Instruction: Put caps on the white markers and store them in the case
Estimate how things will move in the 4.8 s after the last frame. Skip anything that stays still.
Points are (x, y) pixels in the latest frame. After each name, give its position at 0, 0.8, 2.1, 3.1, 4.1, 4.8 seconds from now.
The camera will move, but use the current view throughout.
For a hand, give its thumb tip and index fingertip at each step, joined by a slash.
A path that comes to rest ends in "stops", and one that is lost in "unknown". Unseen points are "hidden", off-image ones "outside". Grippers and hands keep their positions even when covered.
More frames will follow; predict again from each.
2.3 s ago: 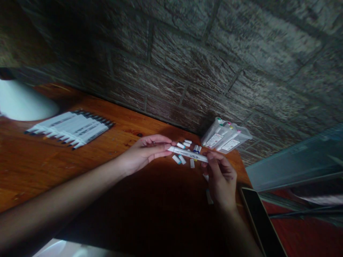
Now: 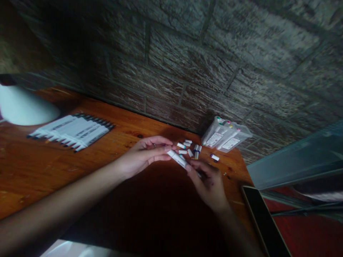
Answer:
white marker with purple ends: (181, 161) (207, 150) (191, 170) (190, 164) (186, 163) (189, 171)
left hand: (171, 150)/(173, 144) (177, 128)/(162, 139) (179, 143)/(182, 141) (181, 143)/(182, 134) (179, 143)/(180, 138) (181, 145)/(184, 141)
right hand: (187, 169)/(184, 166) (212, 149)/(202, 148) (193, 162)/(173, 172) (194, 158)/(176, 170) (183, 166)/(183, 176) (185, 166)/(180, 166)

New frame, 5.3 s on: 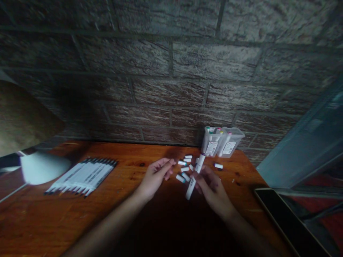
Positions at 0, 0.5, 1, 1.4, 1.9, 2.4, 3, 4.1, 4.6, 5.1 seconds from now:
white marker with purple ends: (195, 177) (207, 161) (201, 128) (185, 144) (207, 127) (213, 130) hidden hidden hidden hidden
white marker with blue tips: (102, 178) (102, 178) (102, 178) (102, 178) (102, 178) (102, 178) hidden (166, 165) (169, 169) (162, 164)
left hand: (175, 162)/(175, 167) (170, 160)/(159, 171) (168, 166)/(170, 168) (170, 169)/(174, 172) (171, 169)/(173, 172) (173, 171)/(176, 174) (139, 162)/(136, 160) (167, 154)/(166, 155) (169, 154)/(169, 156) (162, 155)/(163, 152)
right hand: (193, 172)/(191, 174) (209, 161)/(208, 162) (202, 122)/(205, 121) (188, 136)/(190, 131) (213, 121)/(220, 114) (215, 124)/(216, 121) (201, 175)/(201, 179) (203, 173)/(203, 167) (231, 187)/(229, 175) (192, 178)/(193, 175)

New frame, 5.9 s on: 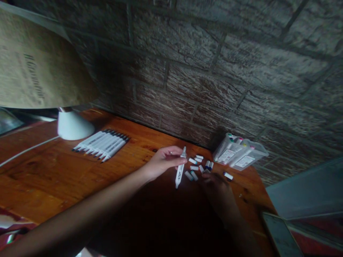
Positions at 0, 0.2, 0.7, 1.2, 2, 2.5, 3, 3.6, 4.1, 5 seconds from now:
white marker with blue tips: (181, 168) (180, 169) (179, 169) (185, 164) (186, 163) (185, 163) (187, 169) (213, 176) (243, 185) (228, 186)
white marker cap: hidden hidden hidden (197, 181) (198, 189) (193, 190) (187, 195) (187, 195) (190, 181) (191, 179)
left hand: (187, 162)/(185, 159) (188, 163)/(184, 160) (187, 161)/(184, 158) (180, 147)/(184, 146) (179, 147)/(185, 144) (179, 146)/(185, 144) (183, 151)/(187, 150) (197, 190)/(198, 181) (196, 192)/(194, 189) (194, 186)/(197, 186)
right hand: (204, 183)/(201, 178) (204, 185)/(197, 183) (203, 188)/(196, 182) (200, 186)/(197, 179) (196, 189)/(195, 184) (192, 194)/(189, 189) (197, 186)/(197, 182) (209, 182)/(210, 178) (220, 174)/(220, 175) (201, 187)/(202, 180)

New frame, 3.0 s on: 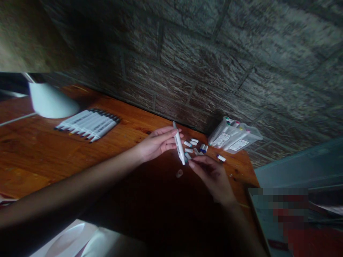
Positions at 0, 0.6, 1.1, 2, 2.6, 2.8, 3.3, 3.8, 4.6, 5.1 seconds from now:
white marker with blue tips: (179, 145) (206, 151) (221, 160) (216, 173) (227, 160) (229, 157) (226, 156) (203, 155) (211, 156) (217, 159)
white marker cap: (180, 173) (180, 173) (183, 161) (185, 159) (185, 158) (186, 155) (176, 146) stops
left hand: (177, 132)/(181, 131) (189, 170)/(191, 161) (189, 172)/(187, 169) (187, 166)/(190, 166) (190, 165)/(191, 160) (190, 162)/(185, 159) (179, 150)/(178, 148) (182, 146)/(178, 128) (177, 136)/(180, 138) (183, 144)/(184, 142)
right hand: (190, 166)/(190, 163) (202, 162)/(203, 158) (213, 155)/(213, 155) (194, 167)/(195, 160) (211, 154)/(211, 154) (218, 150)/(214, 158) (220, 147)/(215, 162) (207, 155)/(202, 147) (207, 155)/(208, 150) (205, 153)/(210, 149)

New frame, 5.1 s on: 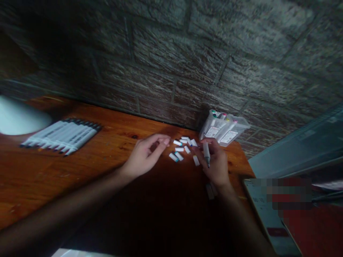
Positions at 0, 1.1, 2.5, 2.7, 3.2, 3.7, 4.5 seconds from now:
white marker with blue tips: (206, 153) (198, 151) (193, 162) (202, 159) (187, 170) (165, 151) (173, 155)
white cap with blue end: hidden (175, 154) hidden hidden hidden (156, 167) hidden
white cap with blue end: (194, 143) (194, 143) (194, 143) (194, 143) (194, 143) (194, 143) (200, 146)
left hand: (168, 142)/(171, 141) (178, 159)/(180, 157) (177, 161)/(174, 168) (175, 156)/(174, 162) (183, 173)/(177, 174) (168, 139)/(180, 151) (177, 154)/(181, 158)
right hand: (194, 149)/(199, 144) (189, 152)/(186, 160) (177, 151)/(185, 172) (189, 146)/(194, 166) (203, 144)/(193, 163) (194, 139)/(195, 140) (203, 150)/(203, 143)

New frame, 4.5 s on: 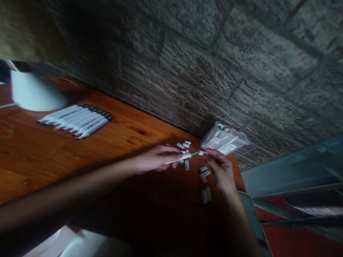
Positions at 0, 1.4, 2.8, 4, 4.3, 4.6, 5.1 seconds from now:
white marker with blue tips: (180, 158) (189, 182) (198, 151) (254, 129) (227, 128) (221, 130) hidden
white cap with blue end: hidden hidden (180, 145) (276, 129) (236, 122) hidden hidden
white cap with blue end: (203, 153) (204, 188) (215, 156) hidden hidden hidden hidden
left hand: (184, 157)/(185, 161) (185, 189)/(190, 184) (180, 151)/(183, 143) (178, 145)/(166, 163) (177, 145)/(166, 159) (171, 136)/(170, 133) (169, 151)/(166, 144)
right hand: (206, 157)/(206, 151) (225, 150)/(205, 165) (222, 151)/(216, 153) (268, 130)/(272, 131) (234, 123)/(239, 119) (218, 144)/(216, 142) (209, 160)/(208, 159)

